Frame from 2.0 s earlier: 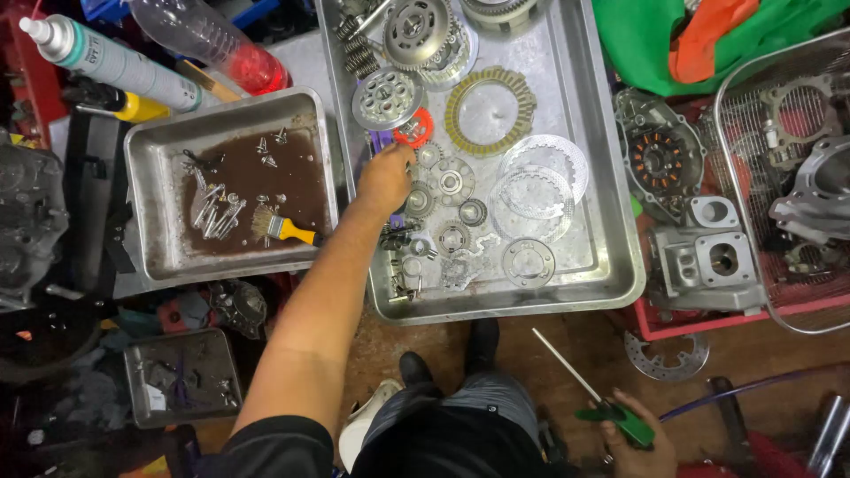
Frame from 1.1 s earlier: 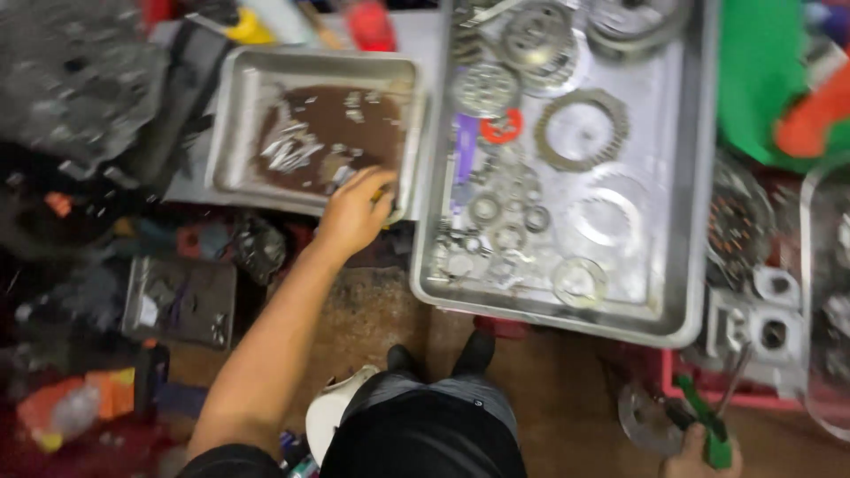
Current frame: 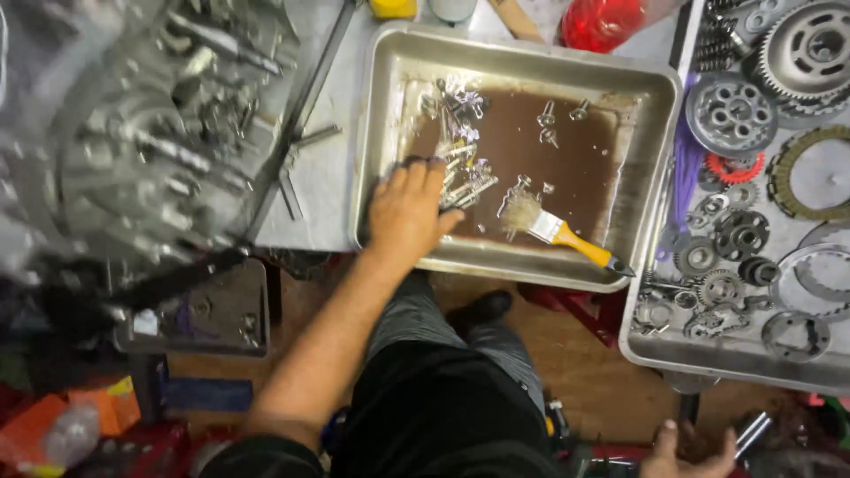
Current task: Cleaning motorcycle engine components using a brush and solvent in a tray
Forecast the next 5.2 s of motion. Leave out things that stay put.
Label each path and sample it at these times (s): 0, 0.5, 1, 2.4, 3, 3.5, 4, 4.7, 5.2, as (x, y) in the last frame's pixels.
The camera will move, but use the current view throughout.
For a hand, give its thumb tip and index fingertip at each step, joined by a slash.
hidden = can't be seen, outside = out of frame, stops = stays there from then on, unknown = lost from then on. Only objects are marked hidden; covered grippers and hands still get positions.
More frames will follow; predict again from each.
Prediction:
yellow-handled paintbrush: (558, 232) (558, 232) (558, 232) (604, 232) (631, 247) (609, 246) (613, 227) (604, 221) (606, 216)
handful of small metal bolts: hidden hidden hidden hidden hidden hidden (420, 171) (416, 158) (412, 148)
left hand: (463, 216)/(438, 164) (457, 213)/(451, 182) (437, 202)/(451, 193) (450, 209)/(460, 169) (514, 170)/(509, 160) (427, 164)/(418, 150) (429, 183)/(428, 157) (462, 174)/(456, 150) (415, 148)/(429, 132)
right hand: (670, 424)/(731, 435) (624, 356)/(682, 346) (607, 283)/(636, 254) (642, 271)/(662, 251) (626, 253)/(633, 241) (600, 257)/(614, 240) (602, 237)/(614, 222) (591, 232)/(607, 218) (594, 225)/(609, 211)

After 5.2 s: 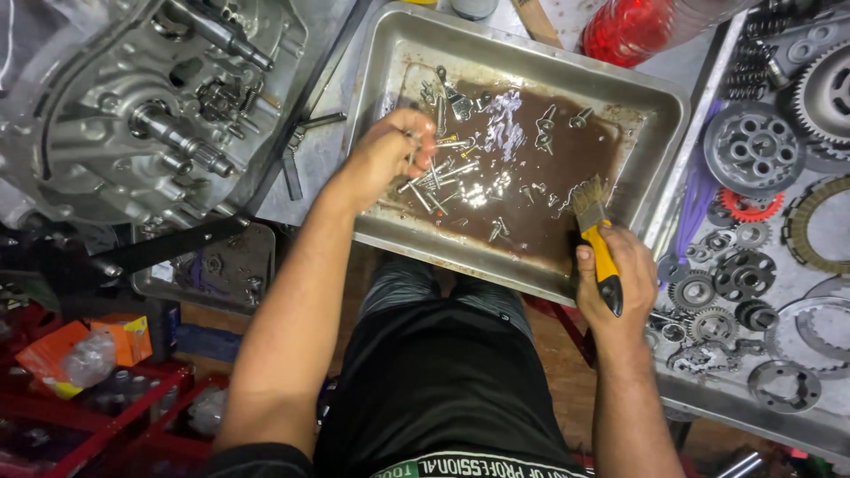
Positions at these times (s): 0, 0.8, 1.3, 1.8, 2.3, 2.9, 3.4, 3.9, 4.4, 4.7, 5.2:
yellow-handled paintbrush: (596, 238) (603, 245) (602, 248) (609, 247) (616, 250) (529, 177) (539, 165) (524, 165) (504, 175) (488, 183) (517, 173)
handful of small metal bolts: (413, 143) hidden hidden hidden hidden (462, 175) (465, 178) (460, 179) (459, 175) (459, 172) (459, 167)
left hand: (415, 144)/(432, 129) (494, 210)/(499, 193) (534, 173)/(528, 146) (583, 128)/(570, 114) (589, 137)/(584, 126) (474, 148)/(475, 152) (473, 145)/(477, 151) (480, 191)/(485, 172) (482, 188)/(484, 175) (465, 134)/(474, 144) (483, 177)/(478, 156)
right hand: (583, 245)/(601, 232) (592, 259)/(616, 240) (590, 263)/(614, 240) (595, 261)/(618, 239) (601, 259)/(623, 241) (513, 187)/(521, 184) (532, 168)/(538, 165) (517, 169)/(523, 153) (492, 183)/(501, 180) (475, 189)/(488, 188) (502, 177)/(513, 170)

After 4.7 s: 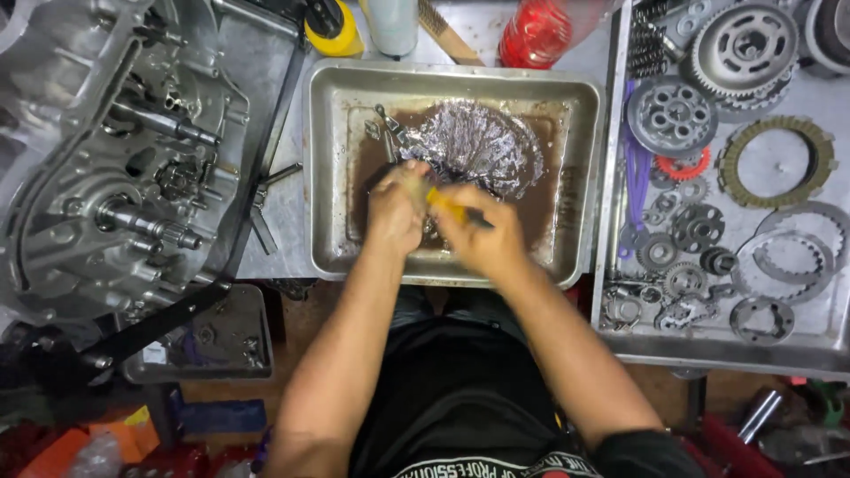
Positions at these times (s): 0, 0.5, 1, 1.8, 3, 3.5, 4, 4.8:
yellow-handled paintbrush: (440, 200) (464, 186) (482, 173) (451, 206) (478, 179) (520, 141) (512, 148) (511, 174)
handful of small metal bolts: (417, 195) (415, 191) (414, 198) hidden (427, 176) (427, 159) (435, 171) (447, 188)
left hand: (412, 160)/(423, 167) (439, 195)/(430, 177) (435, 202)/(432, 189) (442, 212)/(432, 201) (447, 192)/(442, 172) (451, 169)/(452, 153) (482, 191)/(479, 169) (464, 203)/(453, 187)
right hand: (430, 208)/(441, 204) (451, 192)/(460, 183) (480, 182)/(484, 175) (460, 220)/(466, 211) (469, 185)/(475, 174) (513, 159)/(512, 146) (502, 168)/(509, 151) (514, 198)/(517, 192)

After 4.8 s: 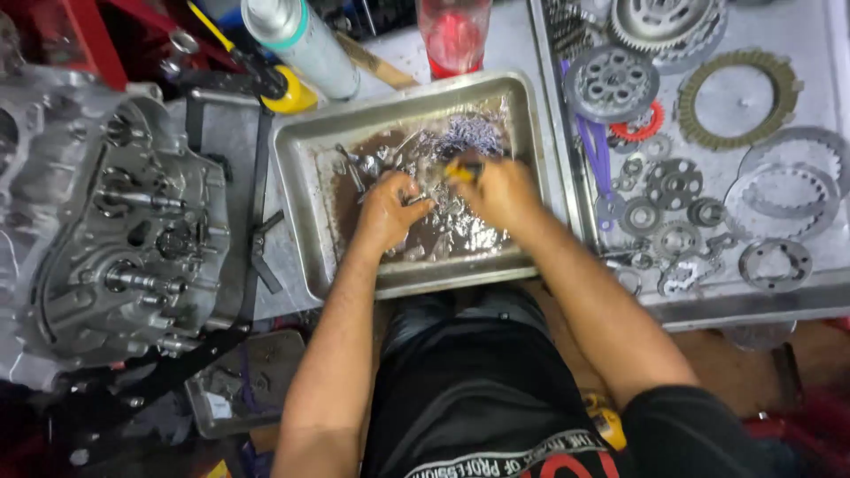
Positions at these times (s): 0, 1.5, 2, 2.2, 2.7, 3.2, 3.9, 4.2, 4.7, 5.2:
yellow-handled paintbrush: (454, 171) (381, 192) (402, 171) (395, 188) (413, 161) (423, 173) (500, 229) stops
clear plastic bottle of red solvent: (454, 35) (454, 35) (454, 35) (454, 35) (454, 35) (454, 35) (454, 35) (454, 35) (410, 99) (429, 155)
handful of small metal bolts: (409, 198) hidden hidden hidden (398, 187) (397, 184) (366, 166) (377, 167) (378, 154) (411, 158)
left hand: (428, 208)/(415, 196) (357, 145)/(376, 159) (368, 146)/(383, 155) (370, 161)/(384, 166) (388, 150)/(399, 161) (378, 157)/(396, 157) (351, 133)/(364, 142) (360, 136)/(379, 129) (360, 125)/(377, 112) (398, 129)/(416, 119)
right hand: (462, 192)/(465, 186) (372, 200)/(372, 202) (394, 181)/(403, 171) (396, 201)/(395, 186) (411, 167)/(414, 159) (417, 179)/(415, 172) (526, 246)/(492, 232) (467, 96)/(531, 8) (436, 127)/(450, 39) (490, 186)/(465, 131)

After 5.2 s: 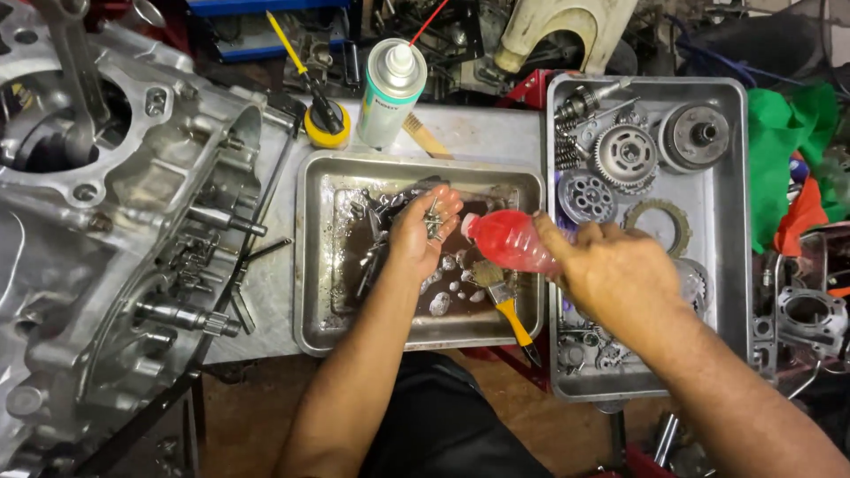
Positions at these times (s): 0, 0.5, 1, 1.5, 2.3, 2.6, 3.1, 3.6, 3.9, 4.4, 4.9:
clear plastic bottle of red solvent: (525, 243) (525, 255) (532, 243) (529, 253) (522, 277) (533, 269) (530, 278) (543, 280) (544, 285) (561, 264) (590, 106)
handful of small metal bolts: (433, 222) (436, 225) (436, 228) (436, 228) (439, 244) (445, 250) (443, 246) (456, 250) (460, 252) (451, 253) (440, 255)
left hand: (431, 194)/(444, 188) (435, 198)/(447, 192) (436, 200)/(449, 194) (436, 198)/(446, 191) (435, 207)/(449, 226) (441, 210)/(446, 235) (435, 210)/(443, 226) (461, 224)/(462, 221) (454, 218)/(466, 224) (456, 200)/(464, 206) (414, 229)/(447, 220)
right hand: (559, 277)/(547, 228) (568, 291)/(549, 232) (569, 277)/(552, 217) (562, 287)/(547, 229) (556, 318)/(545, 264) (567, 309)/(557, 254) (567, 301)/(547, 245) (568, 316)/(551, 239) (576, 312)/(555, 247) (577, 285)/(579, 231) (558, 124)/(615, 74)

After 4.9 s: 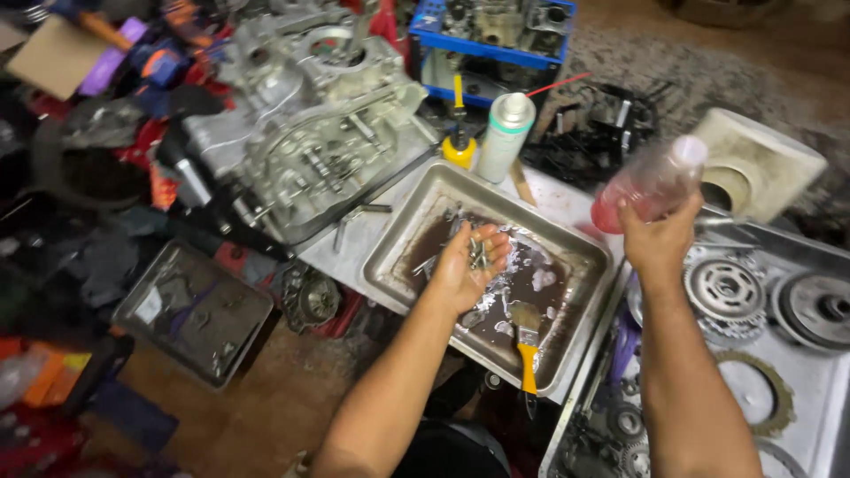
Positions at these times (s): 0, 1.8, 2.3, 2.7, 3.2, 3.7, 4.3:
clear plastic bottle of red solvent: (648, 189) (594, 229) hidden hidden hidden hidden hidden
handful of small metal bolts: (477, 254) (384, 454) (408, 461) (400, 475) outside (408, 477) outside
left hand: (468, 223)/(495, 230) (380, 423)/(390, 426) (408, 430)/(417, 437) (407, 442)/(411, 455) (424, 456)/(426, 471) (418, 450)/(421, 464) outside

